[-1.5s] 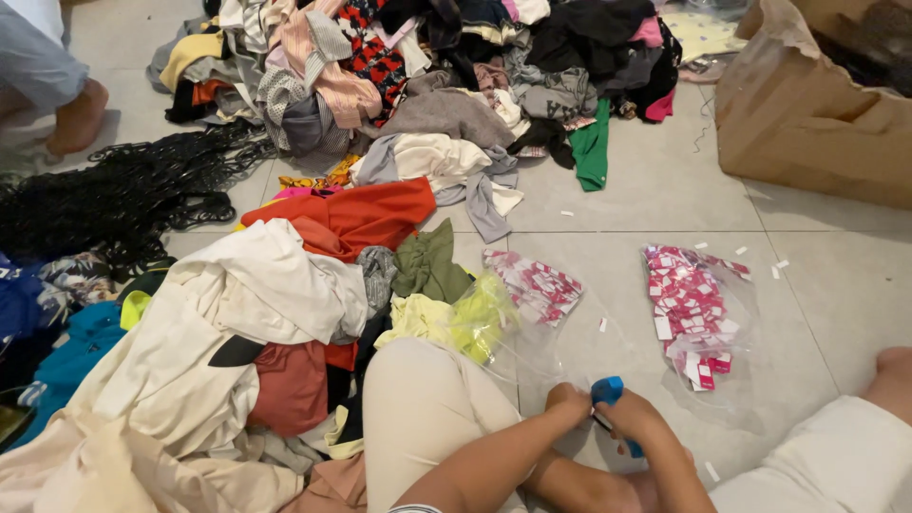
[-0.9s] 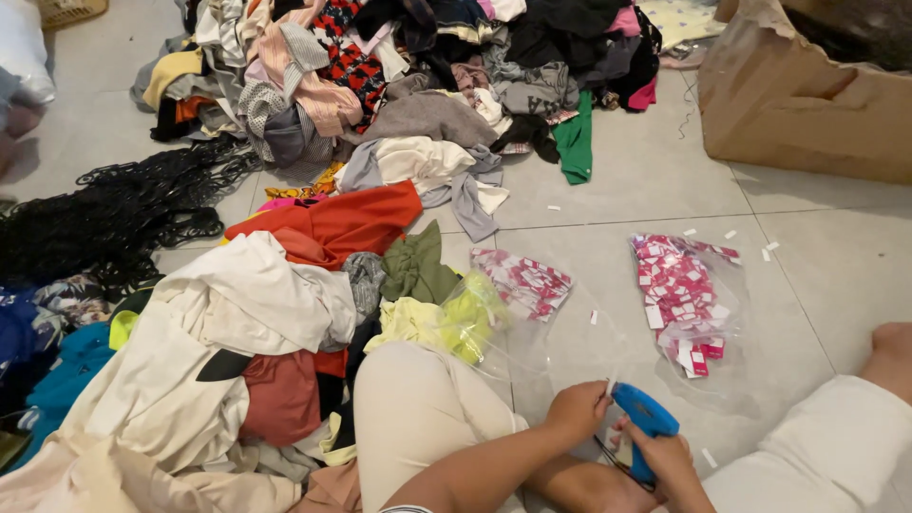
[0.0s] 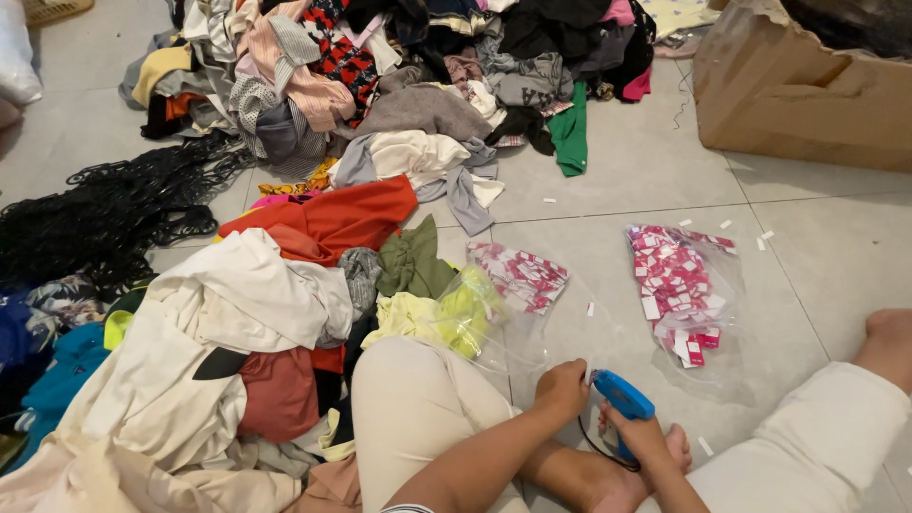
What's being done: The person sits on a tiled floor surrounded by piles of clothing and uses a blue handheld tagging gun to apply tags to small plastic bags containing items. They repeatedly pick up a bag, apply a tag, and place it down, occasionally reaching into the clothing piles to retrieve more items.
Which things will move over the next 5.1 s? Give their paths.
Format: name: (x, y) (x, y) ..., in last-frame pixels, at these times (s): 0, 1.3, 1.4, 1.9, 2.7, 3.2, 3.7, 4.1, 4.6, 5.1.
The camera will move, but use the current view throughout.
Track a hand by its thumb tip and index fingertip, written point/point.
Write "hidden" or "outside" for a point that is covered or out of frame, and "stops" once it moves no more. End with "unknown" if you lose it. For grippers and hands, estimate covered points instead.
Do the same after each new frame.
blue tagging gun: (626, 405) (625, 404) (624, 403) (625, 403) (622, 404) (648, 398) (687, 424) (728, 423) (643, 408) (637, 409)
small pink and white tag: (587, 375) (584, 375) (585, 375) (583, 374) (576, 370) (602, 391) (644, 435) (615, 407) (584, 378) (577, 372)
left hand: (581, 381)/(580, 382) (588, 375)/(587, 369) (588, 376)/(587, 368) (587, 376)/(586, 371) (577, 373)/(574, 373) (606, 395)/(605, 394) (593, 386)/(593, 390) (580, 391)/(586, 383) (583, 365)/(589, 365) (580, 391)/(574, 365)
right hand: (602, 402)/(601, 411) (604, 402)/(602, 413) (603, 402)/(603, 416) (602, 401)/(602, 416) (601, 405)/(608, 423) (615, 397)/(628, 402) (657, 428)/(658, 417) (702, 402)/(708, 404) (630, 394)/(614, 414) (620, 393)/(611, 417)

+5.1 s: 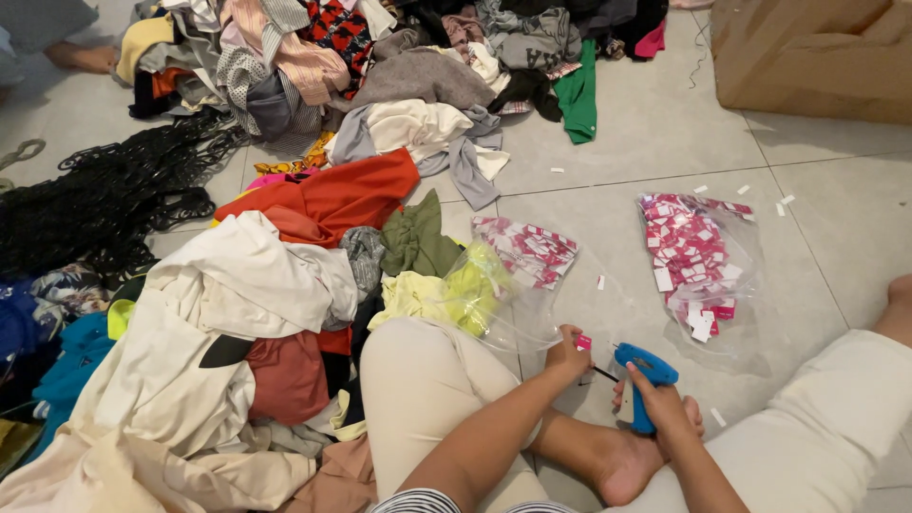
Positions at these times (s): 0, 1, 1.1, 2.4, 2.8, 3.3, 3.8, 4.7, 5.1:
blue tagging gun: (644, 378) (652, 375) (647, 378) (633, 383) (631, 382) (623, 359) (606, 339) (607, 336) (608, 354)
small pink and white tag: (583, 342) (586, 355) (586, 356) (585, 361) (584, 360) (586, 362) (586, 363) (588, 355) (591, 357)
left hand: (586, 361)/(580, 335) (592, 361)/(587, 361) (581, 360)/(587, 360) (577, 364)/(581, 360) (574, 361)/(581, 359) (580, 358)/(577, 359) (583, 360)/(577, 363) (600, 369)/(593, 370) (591, 350)/(595, 367)
right hand: (627, 362)/(617, 386) (639, 364)/(631, 371) (631, 366)/(621, 387) (613, 376)/(612, 381) (611, 374)/(611, 384) (598, 365)/(623, 365) (589, 357)/(613, 351) (604, 356)/(614, 371) (598, 363)/(606, 378)

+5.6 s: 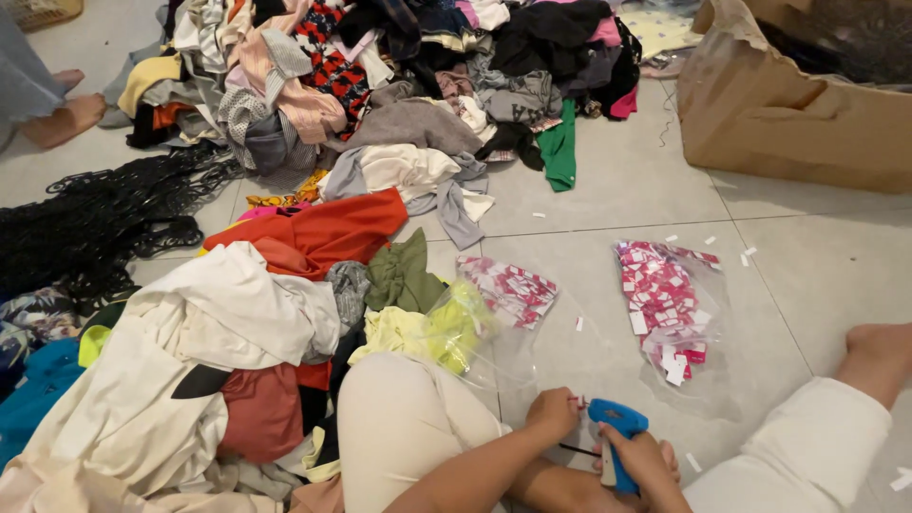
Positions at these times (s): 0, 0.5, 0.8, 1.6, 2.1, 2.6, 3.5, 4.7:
blue tagging gun: (617, 430) (631, 416) (676, 430) (625, 411) (615, 419) (608, 418) (613, 427) (614, 422)
smaller clear bag of pink tags: (504, 306) (504, 306) (504, 306) (504, 306) (504, 306) (504, 306) (518, 303) (526, 329)
small pink and white tag: (579, 402) (592, 417) (632, 425) (614, 448) hidden hidden hidden hidden
left hand: (575, 400)/(575, 404) (591, 425)/(597, 422) (617, 444)/(608, 426) (649, 447)/(657, 444) unknown
right hand: (600, 424)/(598, 434) (602, 415)/(617, 419) (649, 424)/(655, 422) (654, 434)/(638, 422) (604, 402)/(593, 416) (598, 403)/(612, 429) (600, 409)/(593, 426) (601, 405)/(593, 427)

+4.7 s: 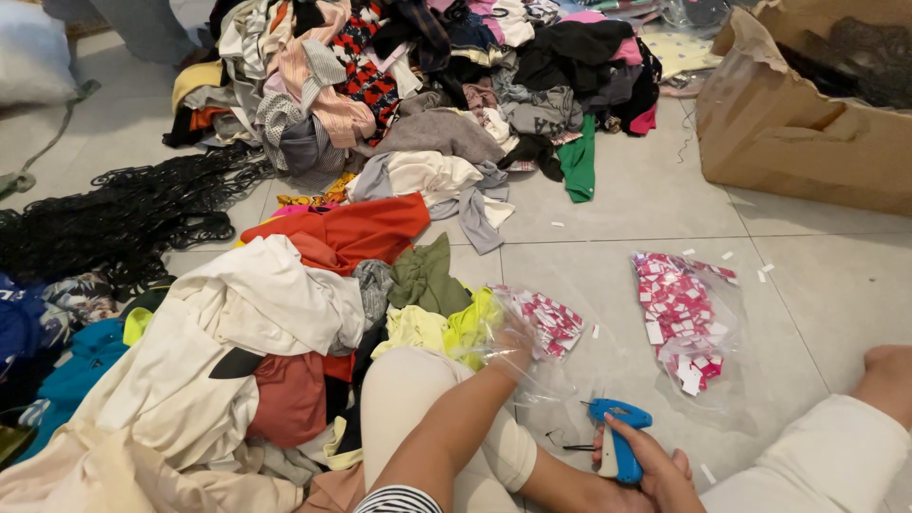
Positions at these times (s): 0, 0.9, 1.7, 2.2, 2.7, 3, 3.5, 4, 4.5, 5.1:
blue tagging gun: (618, 430) (615, 428) (705, 454) (721, 446) (698, 438) (688, 433) (685, 441) (679, 443) (669, 442) (671, 450)
smaller clear bag of pink tags: (534, 335) (535, 329) (545, 319) (590, 270) (580, 315) (543, 349) (538, 343) (537, 335) (522, 308) (524, 315)
left hand: (540, 355)/(537, 317) (544, 383)/(546, 320) (525, 271)/(558, 281) (613, 227)/(609, 201) (603, 288)/(608, 263) (561, 408)/(561, 372) (390, 130)/(374, 115) (395, 132)/(383, 114) (495, 316)/(515, 269) (400, 129)/(393, 117)
right hand: (606, 412)/(598, 434) (601, 413)/(593, 433) (702, 423)/(677, 423) (731, 426)/(700, 427) (710, 416)/(681, 420) (694, 414)/(672, 417) (683, 415)/(667, 424) (679, 416)/(663, 427) (663, 415)/(651, 427) (663, 424)/(649, 433)

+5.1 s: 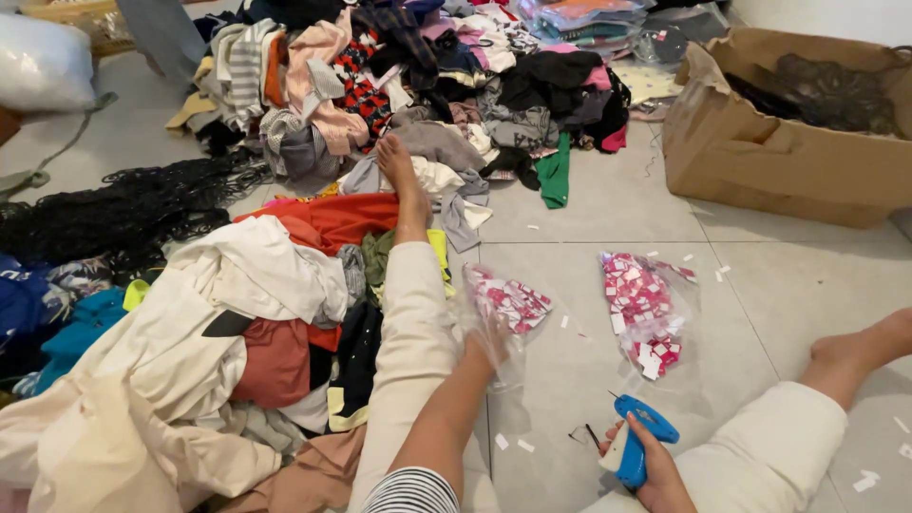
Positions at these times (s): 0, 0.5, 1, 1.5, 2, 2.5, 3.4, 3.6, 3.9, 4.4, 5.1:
blue tagging gun: (637, 436) (627, 435) (628, 429) (625, 429) stops
smaller clear bag of pink tags: (503, 313) (488, 327) (492, 319) stops
left hand: (391, 137)/(385, 125) (394, 141)/(384, 123) (403, 129)/(392, 115) (400, 132)/(385, 113) stops
right hand: (629, 411)/(617, 421) (621, 410)/(613, 424) (619, 403)/(610, 418) (616, 403)/(609, 416) (614, 404)/(605, 418) stops

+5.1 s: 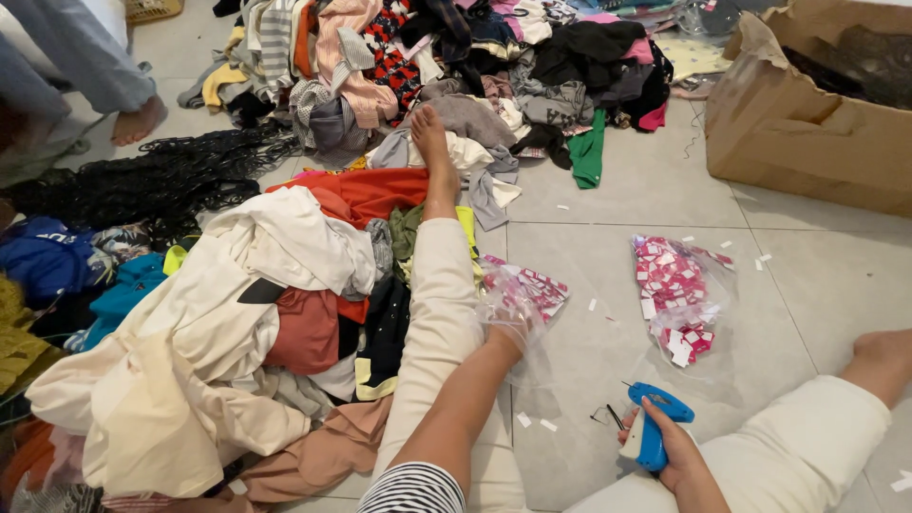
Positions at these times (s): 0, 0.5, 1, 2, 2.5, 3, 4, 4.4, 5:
blue tagging gun: (653, 420) (652, 420) (651, 420) (650, 420) (649, 421) (650, 419) (644, 417) (644, 419) (632, 421)
left hand: (436, 107)/(417, 84) (429, 104)/(418, 86) (430, 108)/(416, 79) (429, 109)/(416, 82) (429, 106)/(415, 81) (430, 102)/(414, 78) (424, 95)/(411, 94) (510, 338)/(514, 330) (596, 422)/(606, 411)
right hand: (642, 395)/(631, 409) (642, 394)/(630, 409) (641, 393)/(630, 409) (640, 393)/(630, 406) (640, 393)/(628, 407) (639, 394)/(629, 406) (635, 391)/(625, 406) (633, 394)/(625, 408) (614, 406)/(616, 400)

